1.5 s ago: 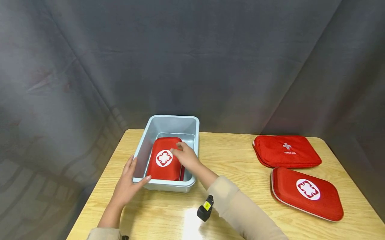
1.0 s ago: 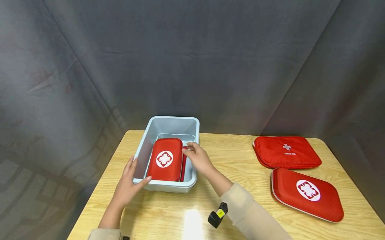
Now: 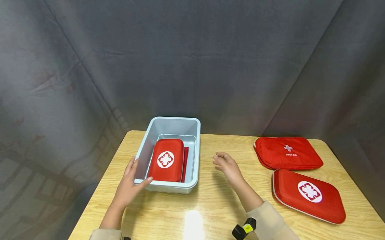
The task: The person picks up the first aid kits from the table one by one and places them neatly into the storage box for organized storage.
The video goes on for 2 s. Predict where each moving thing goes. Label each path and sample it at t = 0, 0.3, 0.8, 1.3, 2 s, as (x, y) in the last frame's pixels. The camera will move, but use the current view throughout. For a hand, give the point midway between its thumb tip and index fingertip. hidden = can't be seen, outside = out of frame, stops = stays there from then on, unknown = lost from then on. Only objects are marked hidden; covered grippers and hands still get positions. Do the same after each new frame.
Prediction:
right hand: (217, 155) (226, 159) (243, 169) (255, 179) (271, 199)

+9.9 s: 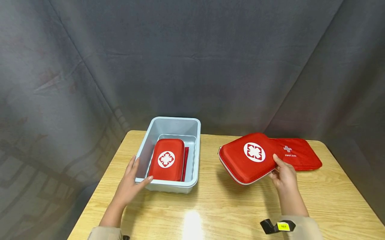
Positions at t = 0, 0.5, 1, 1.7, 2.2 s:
larger red hard-shell first aid case: (251, 157) (240, 154) (227, 152) (211, 144) (202, 142)
right hand: (278, 155) (266, 151) (251, 147) (238, 138) (231, 135)

